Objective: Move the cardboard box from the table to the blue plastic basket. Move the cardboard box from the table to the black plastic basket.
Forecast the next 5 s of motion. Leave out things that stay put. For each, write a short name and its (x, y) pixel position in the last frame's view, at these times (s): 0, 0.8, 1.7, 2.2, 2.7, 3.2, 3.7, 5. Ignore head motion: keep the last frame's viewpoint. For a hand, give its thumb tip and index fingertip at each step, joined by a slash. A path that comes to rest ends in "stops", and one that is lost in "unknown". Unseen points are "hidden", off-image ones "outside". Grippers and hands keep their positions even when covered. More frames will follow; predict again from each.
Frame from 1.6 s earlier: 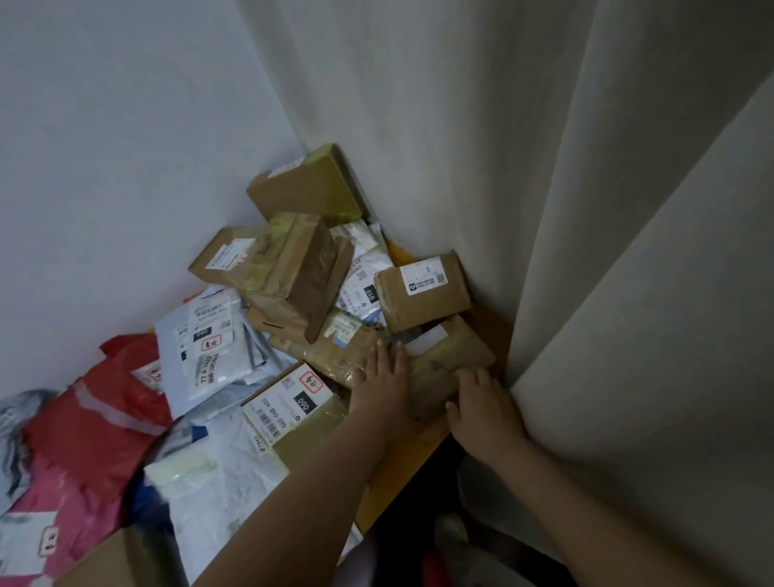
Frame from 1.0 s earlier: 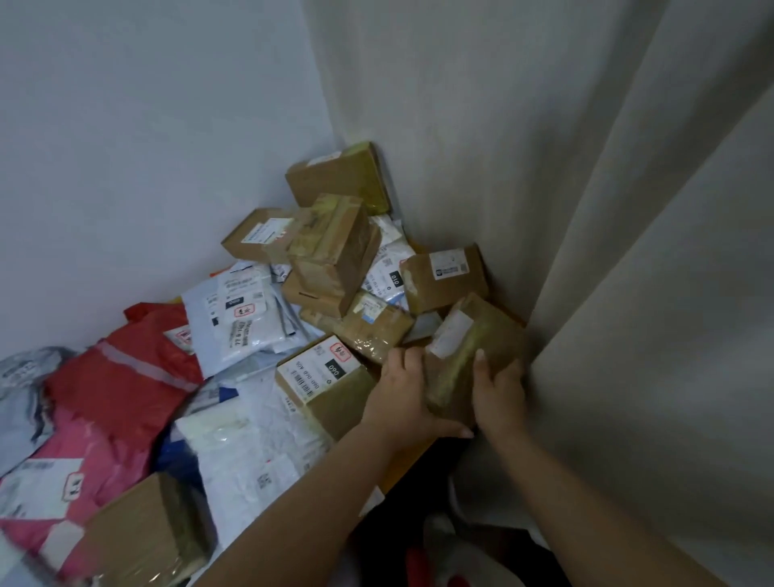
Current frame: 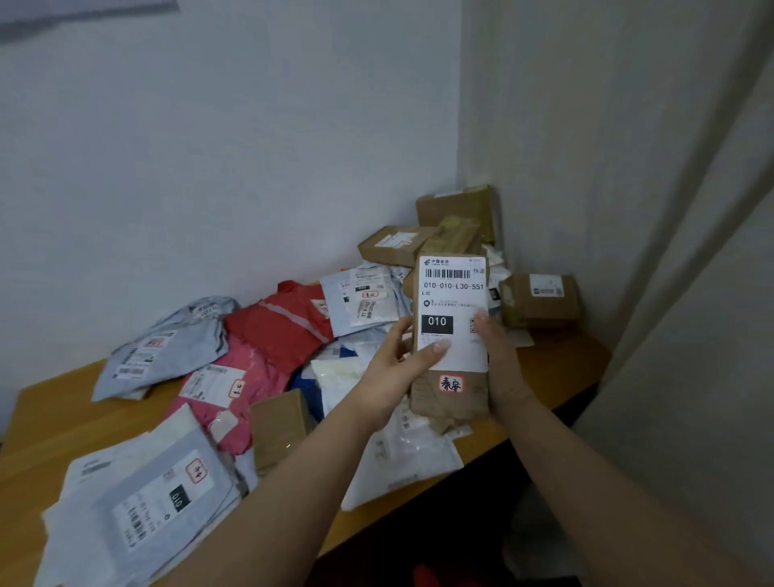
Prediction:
cardboard box with yellow tape stripe: (451, 339) (381, 362) outside outside outside outside outside outside
left hand: (446, 346)/(429, 315) (376, 360)/(355, 353) outside outside outside outside outside outside
right hand: (472, 314)/(452, 312) (394, 336)/(384, 340) outside/(22, 569) outside outside outside outside outside

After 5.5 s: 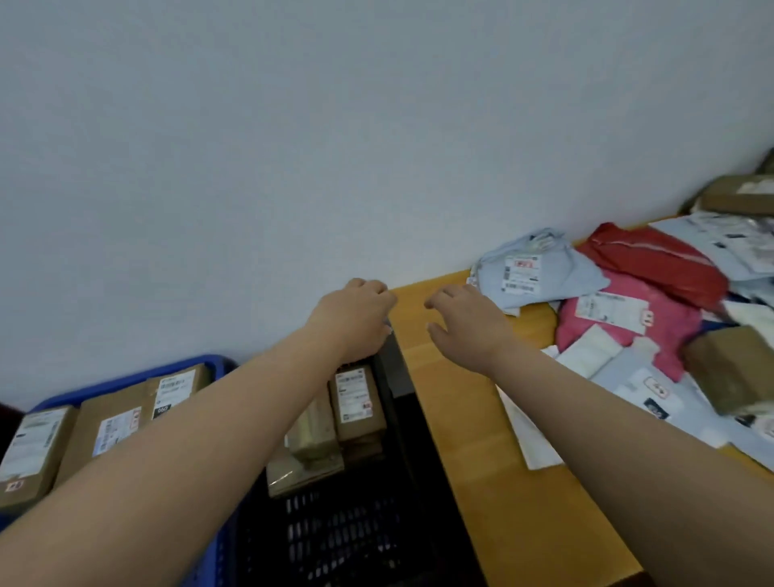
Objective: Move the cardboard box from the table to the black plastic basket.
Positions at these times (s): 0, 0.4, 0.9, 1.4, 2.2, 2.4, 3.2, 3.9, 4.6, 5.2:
left hand: (390, 320)/(394, 292) outside/(769, 292) outside outside outside outside outside outside outside outside
right hand: (427, 318)/(424, 298) outside outside outside outside outside outside outside outside outside

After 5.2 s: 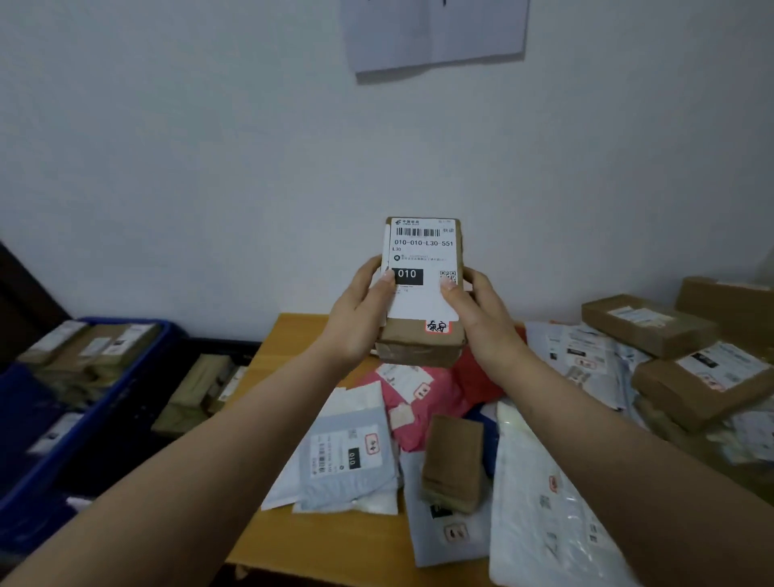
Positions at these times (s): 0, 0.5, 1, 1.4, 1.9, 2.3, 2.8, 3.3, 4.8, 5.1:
thick cardboard box with large 010 label: (422, 289) (123, 339) (78, 426) (76, 404) (117, 377) (143, 356) (161, 355) (156, 352) (168, 367) (159, 362)
left hand: (391, 268)/(401, 255) (99, 320)/(122, 307) (65, 420)/(84, 417) (78, 393)/(85, 402) (127, 385)/(122, 384) (149, 371)/(143, 362) (166, 369)/(162, 360) (175, 368)/(173, 348) (179, 399)/(187, 360) (174, 390)/(184, 364)
right hand: (439, 278)/(444, 266) (149, 321)/(186, 298) (123, 397)/(155, 409) (112, 388)/(141, 402) (135, 383)/(150, 387) (157, 369)/(171, 366) (165, 369)/(178, 363) (177, 378)/(202, 360) (193, 400)/(212, 373) (186, 396)/(207, 371)

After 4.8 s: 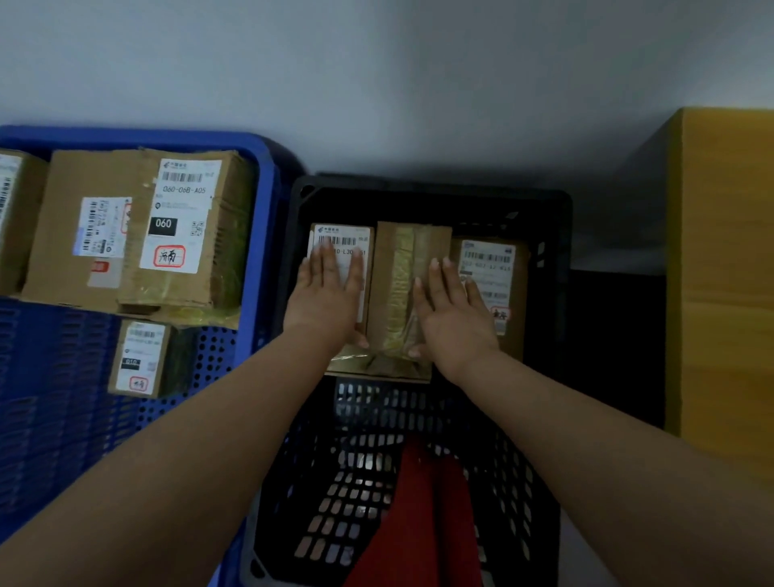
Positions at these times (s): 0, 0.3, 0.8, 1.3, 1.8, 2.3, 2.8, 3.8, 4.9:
left hand: (372, 335)/(351, 244) (378, 341)/(362, 267) (406, 443)/(429, 352) unknown
right hand: (409, 342)/(419, 271) (418, 359)/(429, 285) (516, 475)/(546, 391) unknown

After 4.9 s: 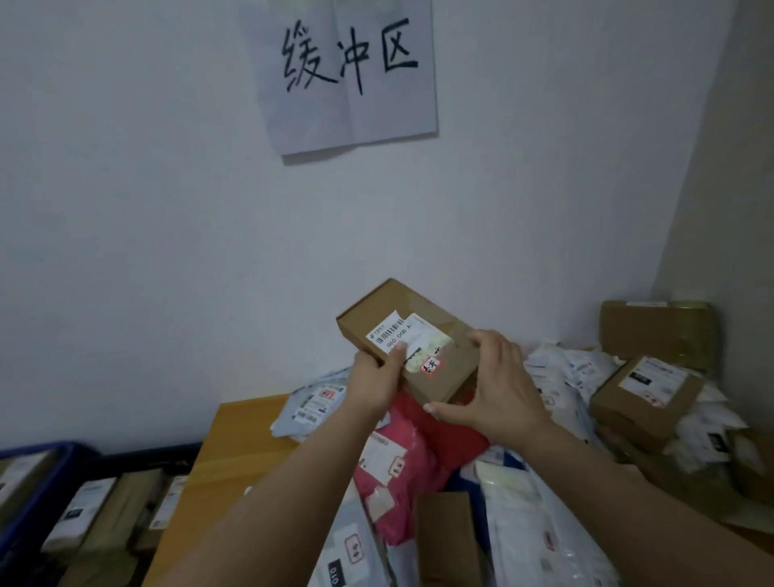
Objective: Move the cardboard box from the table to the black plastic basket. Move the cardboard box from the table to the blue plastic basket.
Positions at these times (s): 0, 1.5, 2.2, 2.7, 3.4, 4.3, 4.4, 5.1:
flat cardboard box with torn 060 label: (409, 340) (251, 373) outside outside (77, 555) (165, 495) stops
left hand: (398, 338)/(396, 347) (205, 434)/(181, 385) outside outside (7, 574)/(39, 546) (125, 524)/(136, 491) (123, 525)/(137, 484) (100, 547)/(125, 493)
right hand: (423, 407)/(465, 331) (244, 421)/(276, 359) outside outside (27, 573)/(75, 554) (130, 519)/(166, 459) (127, 523)/(153, 461) (120, 544)/(162, 468)

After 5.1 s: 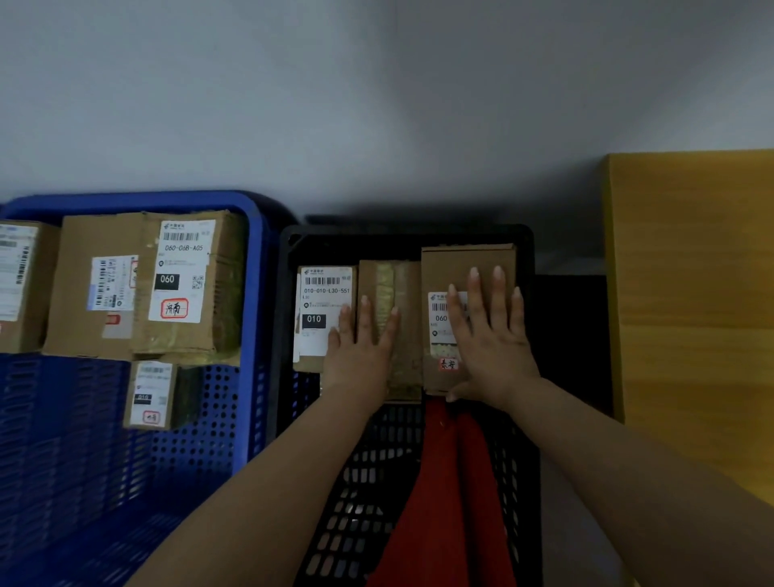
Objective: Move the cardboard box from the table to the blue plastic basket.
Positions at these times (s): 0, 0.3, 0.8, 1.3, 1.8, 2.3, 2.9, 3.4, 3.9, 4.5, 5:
flat cardboard box with torn 060 label: (469, 320) (467, 319) (466, 321) (468, 322) (468, 320) (471, 313) (470, 324) (470, 330) (461, 337) (461, 337) hidden
left hand: (382, 375)/(390, 303) (380, 378)/(391, 302) (368, 373)/(388, 303) (374, 376)/(390, 305) (387, 366)/(406, 303) (387, 369)/(410, 306) (388, 368)/(410, 306) (375, 370)/(392, 324) (356, 526)/(394, 454) unknown
right hand: (438, 397)/(464, 280) (428, 372)/(456, 275) (422, 360)/(467, 251) (431, 343)/(467, 253) (467, 387)/(471, 430) (478, 356)/(480, 361) (481, 347)/(468, 372) (482, 370)/(476, 392) (495, 573)/(533, 543) unknown

